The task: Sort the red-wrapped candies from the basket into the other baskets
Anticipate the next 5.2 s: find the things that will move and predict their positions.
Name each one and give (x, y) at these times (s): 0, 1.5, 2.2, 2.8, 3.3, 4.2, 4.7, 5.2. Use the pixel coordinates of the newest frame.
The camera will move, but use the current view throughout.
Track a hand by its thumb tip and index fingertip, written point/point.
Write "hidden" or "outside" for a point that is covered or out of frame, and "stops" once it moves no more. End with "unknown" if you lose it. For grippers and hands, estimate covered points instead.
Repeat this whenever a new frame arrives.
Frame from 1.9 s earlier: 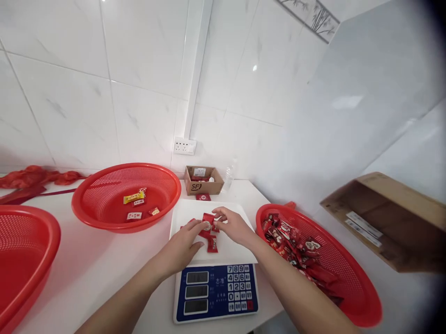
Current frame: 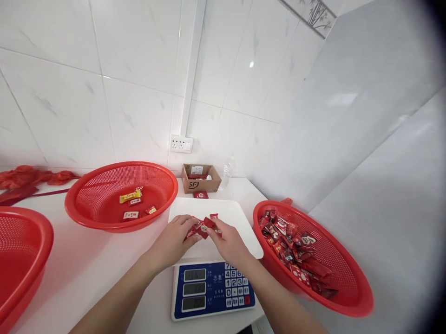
flat red packet with white round logo: (209, 225) (237, 232) (237, 232) (237, 232) (237, 232) (237, 232) hidden hidden
red candy with dark label: (195, 229) (203, 248) (194, 240) (196, 241) (198, 233) (203, 219) stops
small red candy with white label: hidden (196, 220) (196, 220) (198, 223) (200, 235) stops
left hand: (200, 235)/(203, 229) (210, 261)/(215, 238) (194, 241)/(188, 245) (198, 228)/(195, 228) (210, 236)/(203, 245) (198, 235)/(196, 240) stops
right hand: (208, 227)/(202, 226) (204, 244)/(210, 258) (207, 226)/(204, 225) (205, 219)/(198, 218) (205, 237)/(203, 243) (222, 232)/(216, 228) (230, 226)/(226, 229) (222, 233)/(217, 228)

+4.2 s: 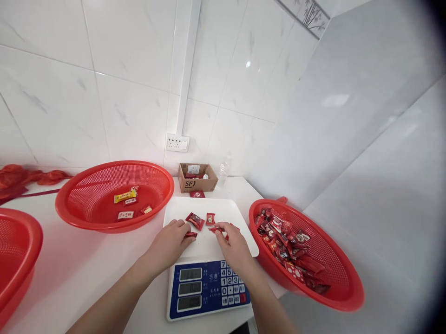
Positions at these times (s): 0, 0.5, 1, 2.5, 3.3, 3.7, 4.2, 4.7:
flat red packet with white round logo: (236, 229) hidden hidden (230, 232) (227, 227) stops
small red candy with white label: (191, 235) (191, 235) (192, 234) (196, 233) (203, 231) stops
left hand: (193, 235)/(192, 239) (194, 234)/(191, 239) (193, 235)/(193, 237) (192, 234)/(200, 236) (188, 230)/(195, 227) stops
right hand: (218, 231)/(212, 227) (225, 225)/(222, 228) (217, 232)/(212, 227) (233, 230)/(224, 216) (193, 237)/(190, 222) (258, 229)/(254, 216) (282, 254)/(270, 238) (297, 232)/(300, 223)

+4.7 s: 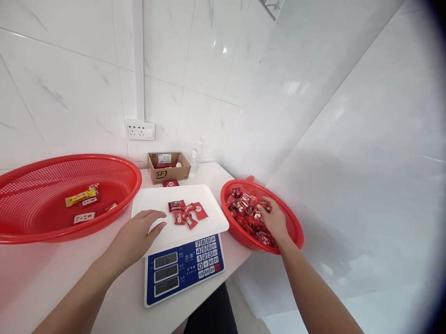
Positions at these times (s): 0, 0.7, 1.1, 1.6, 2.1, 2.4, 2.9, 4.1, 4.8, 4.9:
small red candy with yellow lettering: hidden hidden hidden hidden hidden hidden hidden (181, 226) (204, 228) (205, 227)
dark red candy with round emblem: hidden (199, 220) (214, 208) (215, 201) (183, 205) stops
maroon snack packet with white print: hidden (185, 241) (187, 229) (153, 204) (154, 206) (151, 205) (150, 205) (171, 216) (160, 209) (161, 211)
left hand: (164, 222)/(166, 217) (190, 232)/(198, 220) (184, 226)/(190, 220) (151, 202)/(154, 200) (153, 202)/(157, 202) (150, 201)/(154, 201) (148, 201)/(153, 202) (170, 213)/(170, 217) (159, 206)/(161, 213) (161, 208)/(163, 214)
right hand: (259, 204)/(261, 197) (190, 223)/(190, 209) (208, 210)/(213, 196) (211, 200)/(216, 189) (185, 222)/(185, 208) (186, 214)/(189, 199) (172, 212)/(174, 197) (174, 227)/(172, 224) (206, 226)/(206, 231) (206, 226)/(206, 230)

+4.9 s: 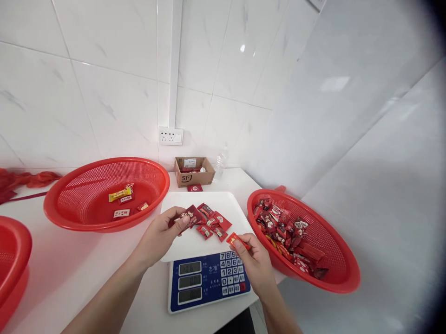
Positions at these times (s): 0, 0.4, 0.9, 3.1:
small red candy with yellow lettering: (233, 239) (231, 240) (236, 244) (261, 263)
left hand: (191, 215)/(191, 221) (188, 217)/(184, 229) (184, 218)/(181, 213) (221, 210)/(212, 195)
right hand: (235, 239)/(233, 243) (234, 238)/(231, 240) (238, 243)/(236, 245) (266, 262)/(257, 260)

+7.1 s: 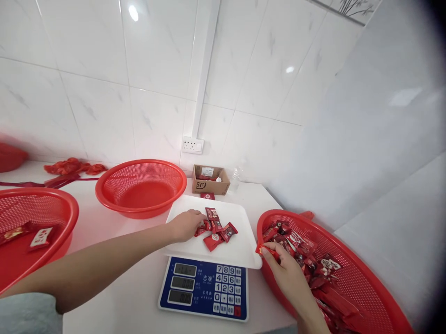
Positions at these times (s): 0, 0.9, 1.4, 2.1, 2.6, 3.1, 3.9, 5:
left hand: (199, 224)/(207, 221) (202, 240)/(208, 236) (176, 195)/(180, 197) (180, 196)/(184, 198) (203, 223)/(221, 220) (181, 194)/(193, 192) (204, 224)/(211, 224) (184, 191)/(191, 192)

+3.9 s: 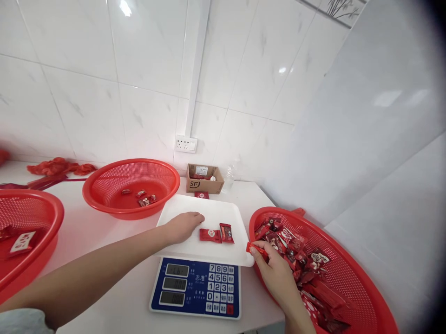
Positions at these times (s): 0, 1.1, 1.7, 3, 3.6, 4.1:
small red candy with yellow lettering: (251, 248) (250, 247) (250, 248) (254, 249) (219, 231) (203, 227)
left hand: (197, 223)/(204, 224) (177, 190)/(184, 192) (222, 238)/(231, 238) (148, 225)/(151, 213) (148, 230)/(154, 219) unknown
right hand: (253, 246)/(250, 248) (254, 246)/(250, 247) (253, 246)/(250, 247) (251, 248)/(251, 247) (218, 232)/(215, 220) (274, 256)/(270, 242)

